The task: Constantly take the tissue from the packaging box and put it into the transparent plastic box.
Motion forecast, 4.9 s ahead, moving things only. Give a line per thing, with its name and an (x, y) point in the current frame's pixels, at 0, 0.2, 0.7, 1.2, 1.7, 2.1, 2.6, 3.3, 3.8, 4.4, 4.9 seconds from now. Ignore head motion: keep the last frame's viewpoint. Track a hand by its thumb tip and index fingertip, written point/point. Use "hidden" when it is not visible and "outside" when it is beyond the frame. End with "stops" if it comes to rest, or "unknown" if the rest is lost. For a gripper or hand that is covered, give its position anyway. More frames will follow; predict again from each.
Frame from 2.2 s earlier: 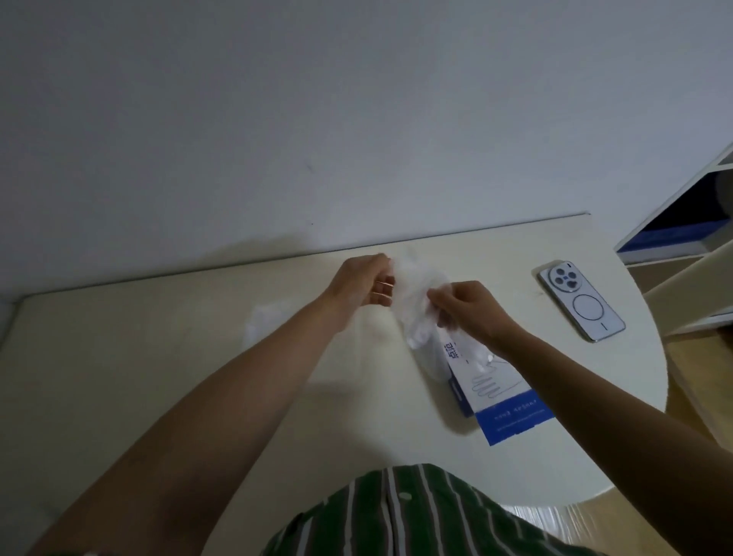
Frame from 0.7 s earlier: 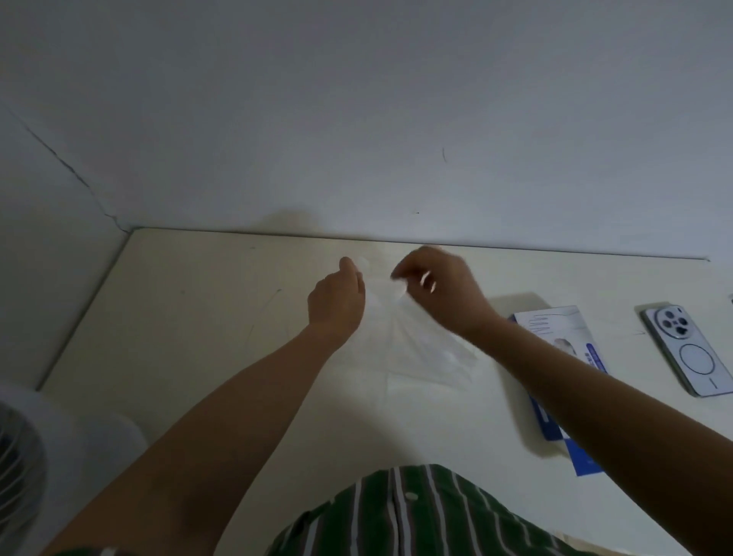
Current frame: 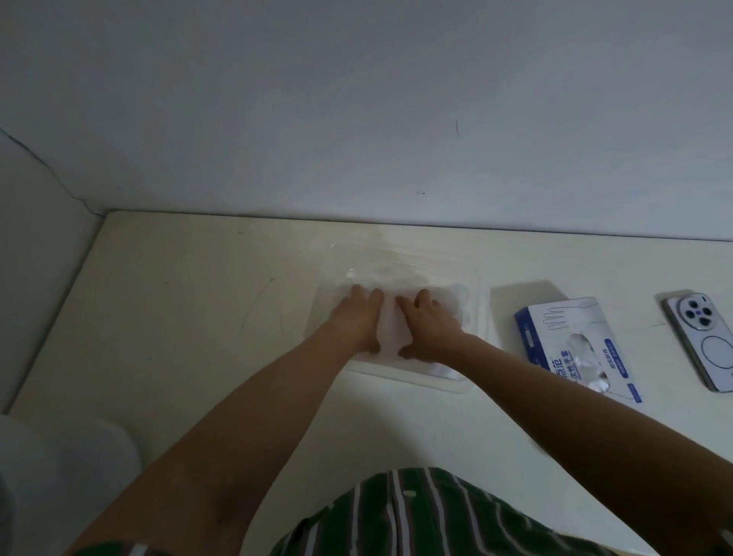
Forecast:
blue and white packaging box: (580, 358) (580, 358) (580, 358) (580, 358) (580, 358) (579, 377) (581, 381) (574, 374) stops
thin translucent plastic sheet: (392, 323) (393, 323) (396, 323) (420, 333) (420, 333) (420, 333) (420, 333) (420, 333) (420, 333) hidden hidden
thin translucent plastic sheet: hidden hidden hidden hidden hidden (602, 365) (667, 351) (697, 340) (634, 316) (436, 321) (394, 314)
left hand: (376, 347)/(378, 295) (365, 354)/(374, 292) (359, 347)/(372, 289) (404, 272)/(402, 273) (566, 347)/(564, 336) (568, 367)/(549, 325) (563, 372)/(549, 322) (568, 314)/(568, 327) (541, 257)/(534, 260) (379, 262)/(370, 270) (357, 282)/(360, 270)
right hand: (397, 352)/(400, 295) (412, 349)/(410, 296) (406, 340)/(411, 347) (455, 273)/(438, 277) (591, 347)/(580, 343) (579, 353)/(576, 353) (653, 327)/(646, 330) (681, 324)/(647, 335) (555, 305)/(545, 309) (475, 275)/(471, 258) (395, 335)/(387, 304)

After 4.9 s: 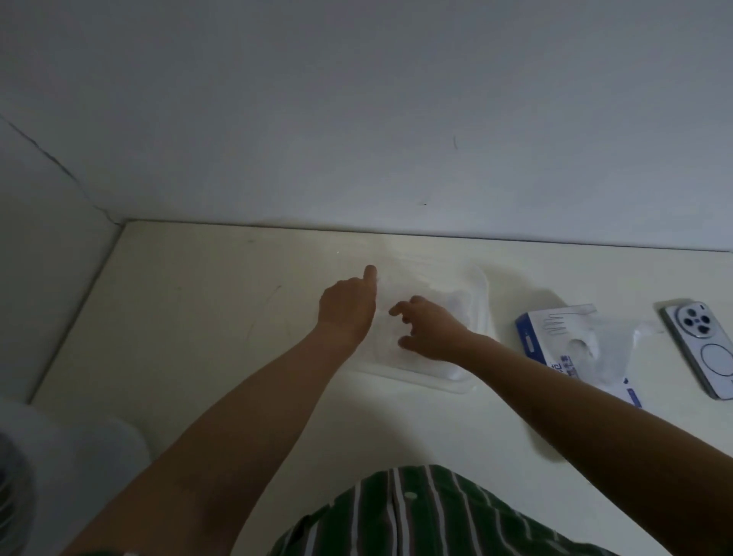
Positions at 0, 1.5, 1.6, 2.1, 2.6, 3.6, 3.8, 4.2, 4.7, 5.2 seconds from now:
blue and white packaging box: (575, 365) (575, 365) (575, 365) (579, 384) (532, 370) stops
thin translucent plastic sheet: (395, 315) (433, 335) (433, 335) (433, 335) (433, 335) (433, 335) (433, 335) (433, 335) hidden hidden
thin translucent plastic sheet: (609, 346) (609, 346) (609, 346) (596, 364) (576, 339) (573, 309) (549, 311) (515, 292) (474, 311) (444, 333)
left hand: (361, 287)/(364, 276) (389, 288)/(384, 288) (424, 272)/(417, 273) (549, 338)/(546, 323) (531, 364)/(525, 320) (567, 224)/(536, 282) (513, 255)/(519, 259) (441, 261)/(463, 240) (473, 274)/(457, 281) (424, 242)/(425, 275)
right hand: (397, 338)/(390, 309) (428, 285)/(420, 286) (472, 274)/(466, 278) (573, 353)/(578, 350) (569, 317)/(576, 325) (573, 271)/(558, 275) (547, 266)/(535, 261) (516, 263)/(516, 248) (509, 260)/(486, 263) (466, 281)/(462, 293)

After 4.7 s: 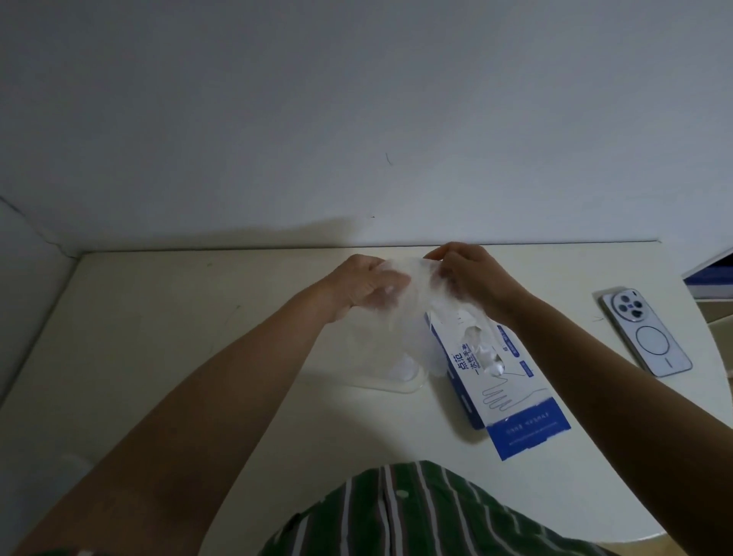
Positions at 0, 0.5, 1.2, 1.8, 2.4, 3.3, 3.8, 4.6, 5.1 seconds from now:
blue and white packaging box: (486, 367) (486, 367) (486, 367) (486, 367) (486, 367) (486, 367) (440, 341) (438, 349) (443, 340)
transparent plastic box: (355, 332) (355, 332) (355, 332) (355, 332) (355, 332) (320, 306) (300, 297) stops
thin translucent plastic sheet: (410, 312) (384, 336) (360, 351) (322, 342) (323, 341) (292, 310) stops
left hand: (410, 278)/(396, 285) (360, 251)/(369, 283) (309, 294)/(309, 299) (278, 335)/(287, 308) (311, 373)/(301, 317) (365, 288)/(349, 313) (383, 300)/(356, 294) (419, 322)/(408, 299) (442, 317)/(423, 296)
right hand: (443, 262)/(424, 267) (406, 285)/(404, 297) (341, 317)/(328, 315) (332, 366)/(318, 309) (344, 356)/(330, 310) (404, 273)/(414, 281) (411, 333)/(403, 296) (426, 328)/(418, 314) (434, 307)/(435, 312)

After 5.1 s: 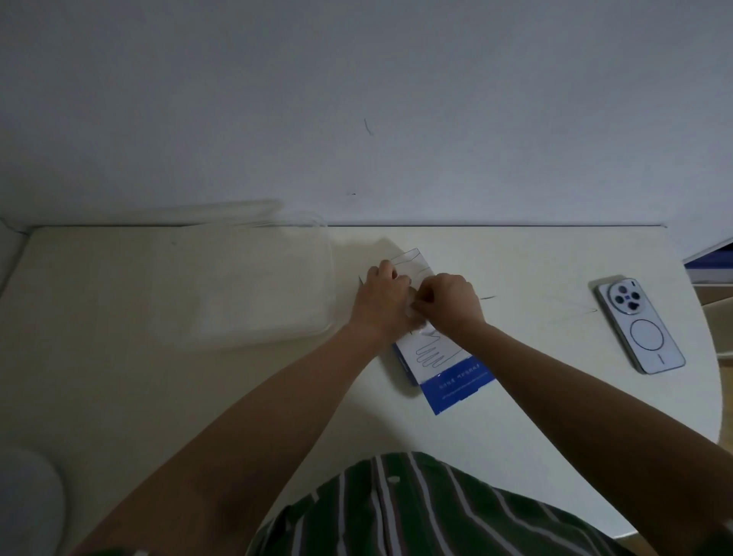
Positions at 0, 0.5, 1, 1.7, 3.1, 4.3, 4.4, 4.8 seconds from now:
blue and white packaging box: (426, 329) (423, 321) (424, 313) stops
thin translucent plastic sheet: (417, 307) (421, 298) (446, 276) (317, 309) (284, 316) (286, 313) (285, 313) (288, 320)
left hand: (424, 309)/(406, 284) (418, 319)/(402, 277) (402, 249)/(410, 254) (266, 239)/(281, 246) (238, 267)/(246, 268) (285, 351)/(265, 284) (288, 348)/(266, 283) (273, 298)/(269, 288)
right hand: (417, 296)/(418, 301) (418, 279)/(427, 285) (458, 243)/(451, 241) (344, 246)/(335, 236) (275, 242)/(264, 227) (315, 340)/(307, 280) (315, 344)/(306, 279) (295, 284)/(287, 279)

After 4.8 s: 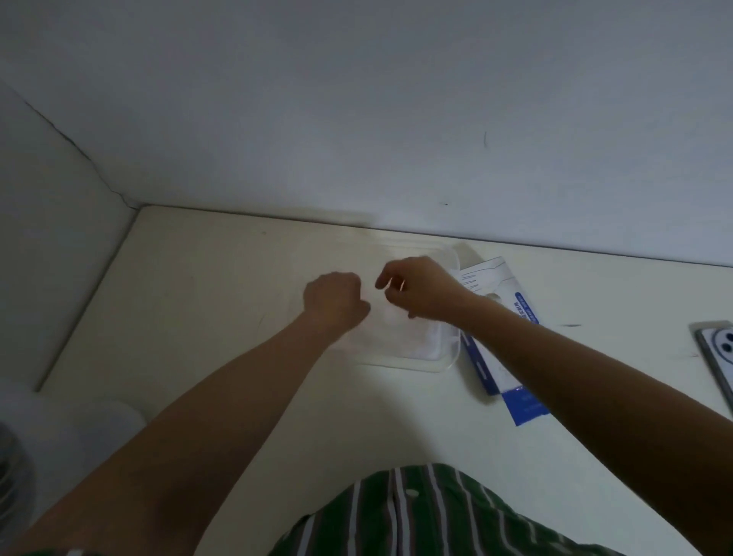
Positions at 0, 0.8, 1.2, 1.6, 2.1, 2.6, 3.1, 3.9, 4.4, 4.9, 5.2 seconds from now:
blue and white packaging box: (502, 330) (508, 347) (508, 344) (510, 343) (512, 343) (508, 344) (510, 342) (517, 340) stops
thin translucent plastic sheet: hidden (531, 346) (533, 333) (540, 331) (552, 323) (567, 326) (617, 322) (503, 304) (399, 333) (381, 352) (382, 327)
left hand: (361, 298)/(354, 287) (509, 346)/(494, 307) (511, 349)/(498, 310) (510, 352)/(496, 311) (513, 350)/(499, 308) (532, 364)/(497, 306) (530, 353)/(497, 303) (450, 247)/(459, 264) (369, 258)/(362, 275) (344, 283)/(346, 299) (346, 273)/(341, 291)
right hand: (388, 288)/(379, 282) (508, 321)/(513, 323) (517, 314)/(525, 321) (530, 322)/(539, 331) (553, 299)/(555, 313) (556, 301)/(575, 320) (603, 298)/(595, 298) (517, 279)/(504, 293) (417, 284)/(410, 267) (349, 309)/(340, 304) (399, 267)/(402, 258)

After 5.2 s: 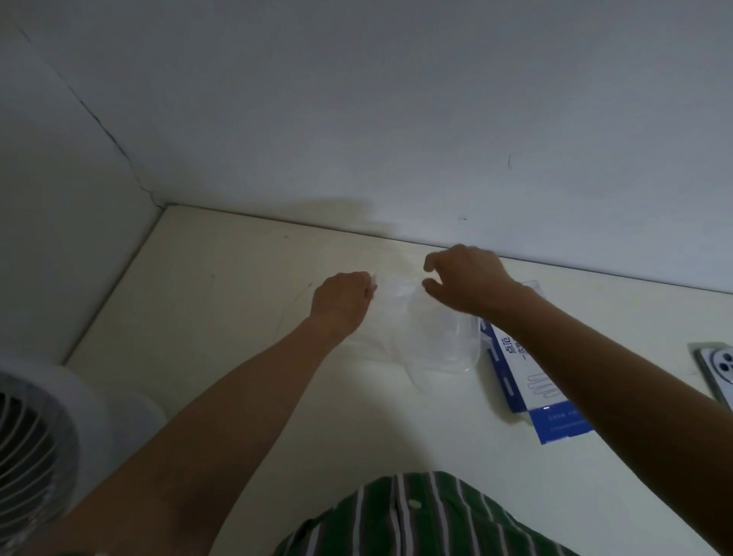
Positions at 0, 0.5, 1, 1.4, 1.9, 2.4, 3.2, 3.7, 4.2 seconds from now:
thin translucent plastic sheet: (410, 327) (400, 318) (388, 318) (414, 324) (414, 324) (414, 324) (414, 324) hidden hidden
thin translucent plastic sheet: (544, 326) (544, 326) (544, 326) (544, 326) (548, 331) (568, 333) (583, 311) (465, 311) (406, 323)
left hand: (371, 277)/(364, 294) (368, 297)/(382, 273) (363, 348)/(361, 298) (388, 284)/(385, 285) (529, 325)/(527, 318) (528, 357)/(540, 330) (543, 248)/(537, 271) (436, 257)/(438, 270) (371, 272)/(366, 274)
right hand: (425, 272)/(426, 265) (395, 343)/(382, 298) (393, 350)/(399, 290) (411, 283)/(403, 282) (543, 321)/(557, 331) (575, 317)/(580, 332) (605, 284)/(594, 305) (503, 273)/(476, 296) (398, 319)/(391, 308)

